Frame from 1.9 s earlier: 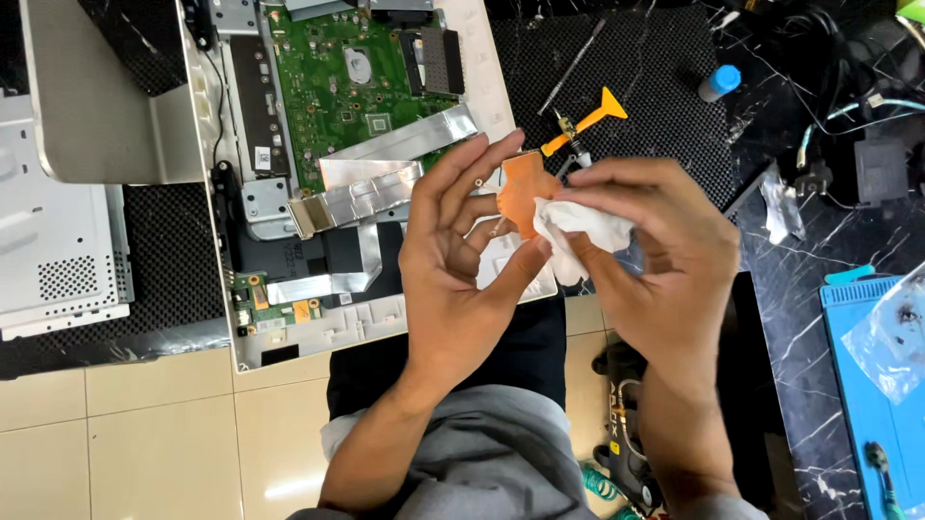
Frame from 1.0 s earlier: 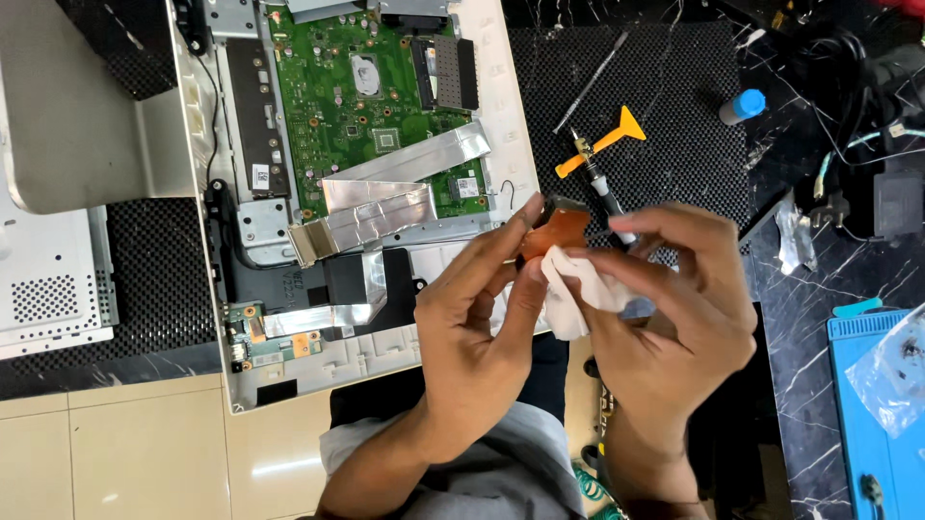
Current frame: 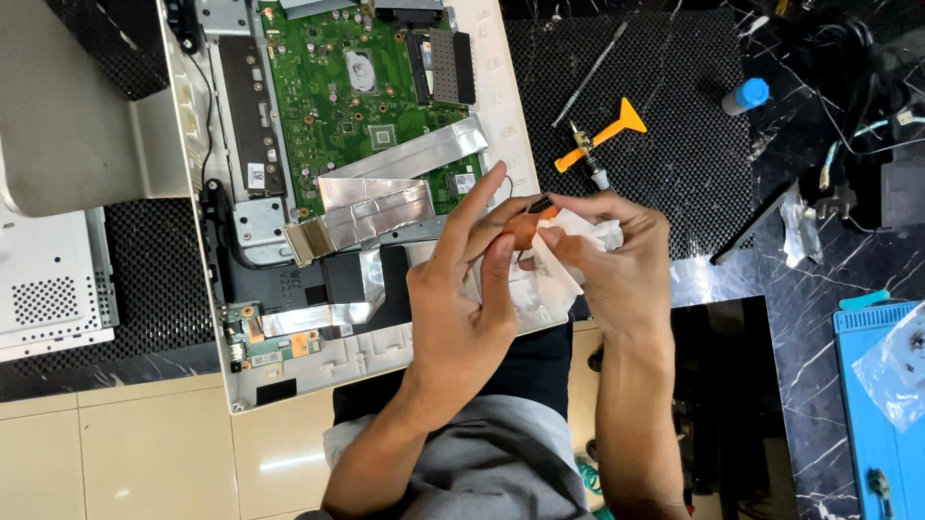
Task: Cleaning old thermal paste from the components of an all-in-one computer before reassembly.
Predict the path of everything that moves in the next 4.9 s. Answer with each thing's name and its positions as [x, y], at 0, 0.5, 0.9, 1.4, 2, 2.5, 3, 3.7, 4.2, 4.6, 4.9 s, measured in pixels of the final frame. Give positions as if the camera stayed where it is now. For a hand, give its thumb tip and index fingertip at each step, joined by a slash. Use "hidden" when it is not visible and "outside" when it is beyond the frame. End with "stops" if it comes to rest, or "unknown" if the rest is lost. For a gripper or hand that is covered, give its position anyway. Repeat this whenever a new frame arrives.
copper heatsink plate: [532, 224] [526, 216] [517, 213] [518, 221] [524, 227] [519, 222] [526, 229] [531, 244] [547, 260] [535, 257] [536, 244]
crumpled white tissue: [571, 253] [561, 245] [549, 246] [557, 248] [557, 251] [543, 251] [545, 259] [563, 274] [624, 317] [563, 334] [548, 316]
left hand: [507, 234]/[498, 170] [503, 229]/[491, 164] [493, 225]/[479, 155] [493, 232]/[474, 160] [495, 235]/[479, 165] [498, 238]/[480, 170] [496, 242]/[475, 170] [502, 249]/[479, 175] [523, 284]/[519, 226] [526, 262]/[508, 241] [523, 256]/[507, 245]
right hand: [539, 223]/[550, 203] [536, 214]/[548, 201] [522, 214]/[540, 196] [526, 224]/[538, 205] [532, 224]/[542, 206] [519, 224]/[543, 214] [518, 229]/[545, 219] [534, 247]/[553, 228] [639, 272]/[655, 279] [582, 312]/[604, 303] [545, 287]/[566, 278]

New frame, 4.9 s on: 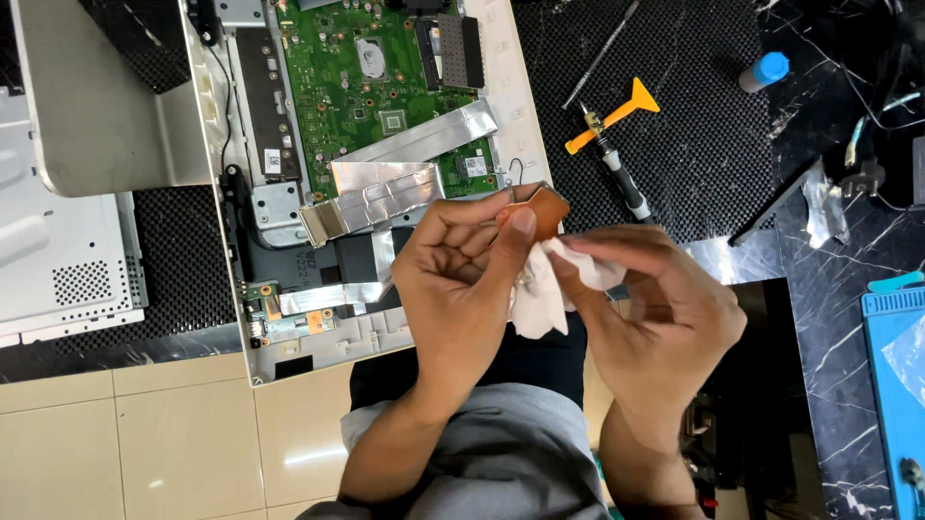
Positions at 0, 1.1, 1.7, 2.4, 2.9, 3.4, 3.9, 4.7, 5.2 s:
copper heatsink plate: [538, 214] [565, 208] [567, 209] [565, 209] [650, 188] [721, 189] [733, 187] [735, 181] [756, 208]
crumpled white tissue: [551, 285] [570, 262] [571, 262] [571, 263] [700, 232] [857, 120] stops
black plastic pry tool: [770, 205] [770, 205] [770, 205] [770, 205] [770, 205] [785, 220] [795, 206] [750, 245] [769, 253]
left hand: [525, 225]/[510, 216] [539, 235]/[546, 221] [536, 236]/[539, 228] [540, 232]/[539, 224] [638, 199]/[629, 179] [717, 198]/[688, 162] [728, 191]/[710, 161] [727, 194]/[729, 160] [744, 215]/[748, 173]
right hand: [548, 257]/[569, 247] [557, 225]/[580, 236] [551, 225]/[584, 242] [554, 220]/[584, 234] [676, 197]/[697, 196] [819, 235]/[792, 200] [790, 206]/[798, 201] [741, 222]/[744, 235] [771, 230]/[773, 246]

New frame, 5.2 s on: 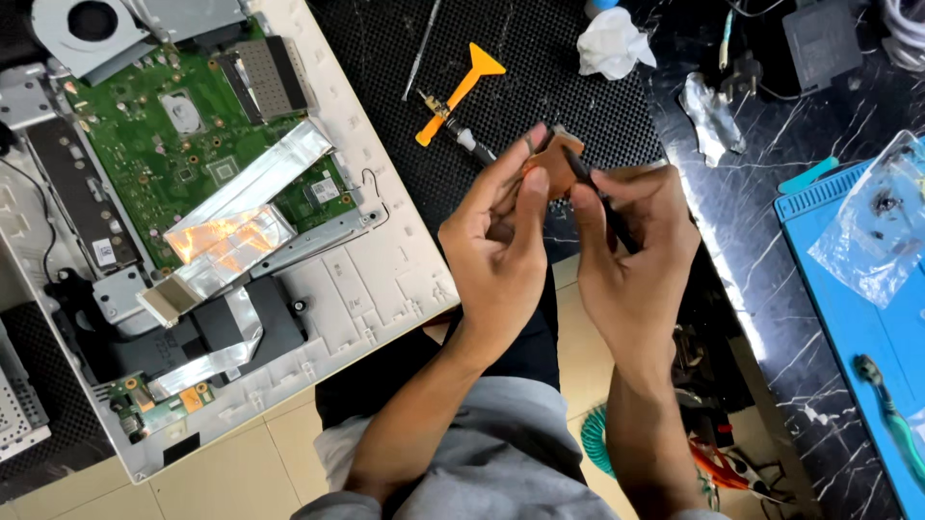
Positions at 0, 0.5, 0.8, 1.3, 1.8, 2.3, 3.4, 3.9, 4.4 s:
copper heatsink plate: [554, 166] [564, 185] [563, 190] [560, 191] [566, 193] [565, 192] [553, 198] [533, 190] [484, 179]
black plastic pry tool: [603, 202] [613, 220] [620, 234] [621, 242] [623, 251] [622, 253] [607, 255] [659, 225] hidden
left hand: [541, 178]/[537, 130] [544, 199]/[544, 152] [545, 207]/[548, 162] [539, 208]/[544, 165] [543, 214]/[552, 172] [538, 216]/[551, 178] [526, 222]/[541, 183] [517, 200]/[514, 157] [471, 165]/[477, 146]
right hand: [581, 184]/[589, 200] [588, 189]/[605, 212] [589, 192]/[605, 230] [573, 201]/[588, 235] [577, 207]/[590, 242] [570, 213]/[581, 245] [558, 213]/[570, 241] [616, 186]/[615, 223] [622, 85]/[631, 69]

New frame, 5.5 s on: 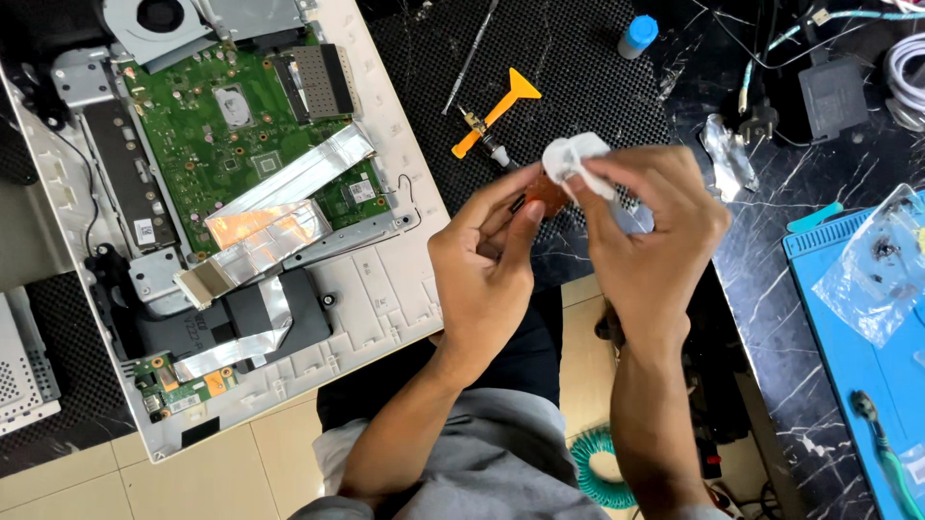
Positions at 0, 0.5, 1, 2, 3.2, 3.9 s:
copper heatsink plate: [545, 194] [548, 188] [543, 175] [533, 153] hidden hidden
crumpled white tissue: [581, 163] [634, 164] [612, 111] [589, 110] [127, 73] [109, 32]
left hand: [541, 209]/[535, 172] [540, 201]/[510, 146] [570, 167]/[584, 128] [518, 208]/[519, 173] [71, 58]/[111, 59] [32, 26]/[80, 61]
right hand: [559, 188]/[567, 176] [637, 153]/[650, 163] [627, 138]/[626, 112] [600, 135]/[591, 97] [163, 60]/[178, 19] outside

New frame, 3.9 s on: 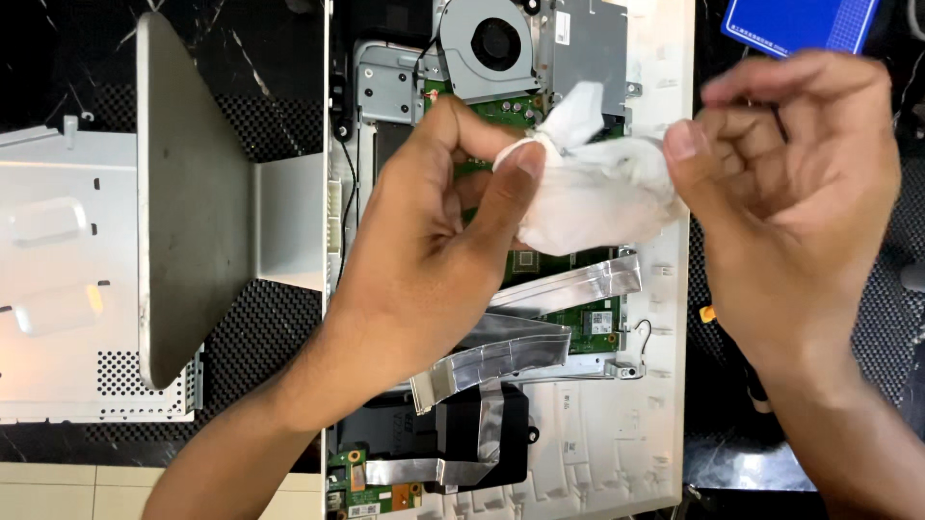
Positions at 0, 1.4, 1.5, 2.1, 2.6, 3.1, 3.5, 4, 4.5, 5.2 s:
crumpled white tissue: [593, 185] [537, 170] [545, 179] [564, 221] [554, 189] [526, 198] [528, 185] [530, 173] [530, 175] [535, 194]
left hand: [529, 158]/[523, 188] [484, 143]/[490, 141] [493, 166]/[499, 164] [500, 199]/[473, 192] [385, 123]/[406, 96] [367, 173]/[409, 101] [374, 180]/[411, 105] [387, 191]/[410, 106] [384, 189]/[411, 107] [375, 185]/[404, 111]
right hand: [657, 144]/[750, 81] [634, 115]/[616, 129] [603, 161]/[610, 86] [557, 187]/[531, 196] [568, 188]/[527, 178] [518, 205]/[498, 183] [547, 175]/[500, 171] [563, 167]/[504, 160] [557, 167]/[505, 160] [552, 174]/[510, 170]

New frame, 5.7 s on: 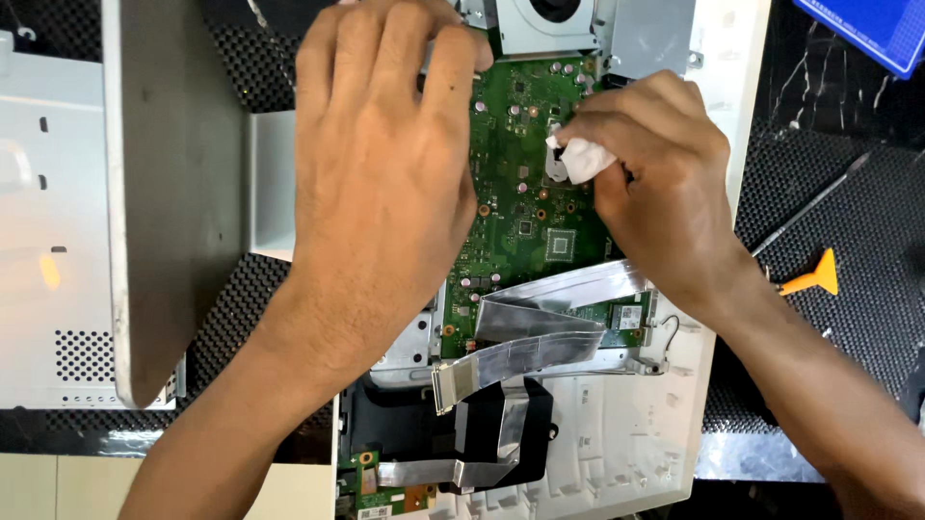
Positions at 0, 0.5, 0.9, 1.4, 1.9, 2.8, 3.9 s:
crumpled white tissue: [582, 157] [583, 167] [579, 157] [622, 159] [585, 168] [595, 157] [586, 171]
left hand: [406, 150]/[472, 66] [434, 137]/[495, 88] [530, 161]/[549, 138] [521, 155]/[548, 129] [513, 147]/[543, 130] stops
right hand: [610, 147]/[560, 138] [617, 149]/[562, 138] [624, 145]/[566, 133] [651, 161]/[599, 120] [619, 135]/[573, 134] [643, 134]/[583, 129] [593, 134]/[573, 143]

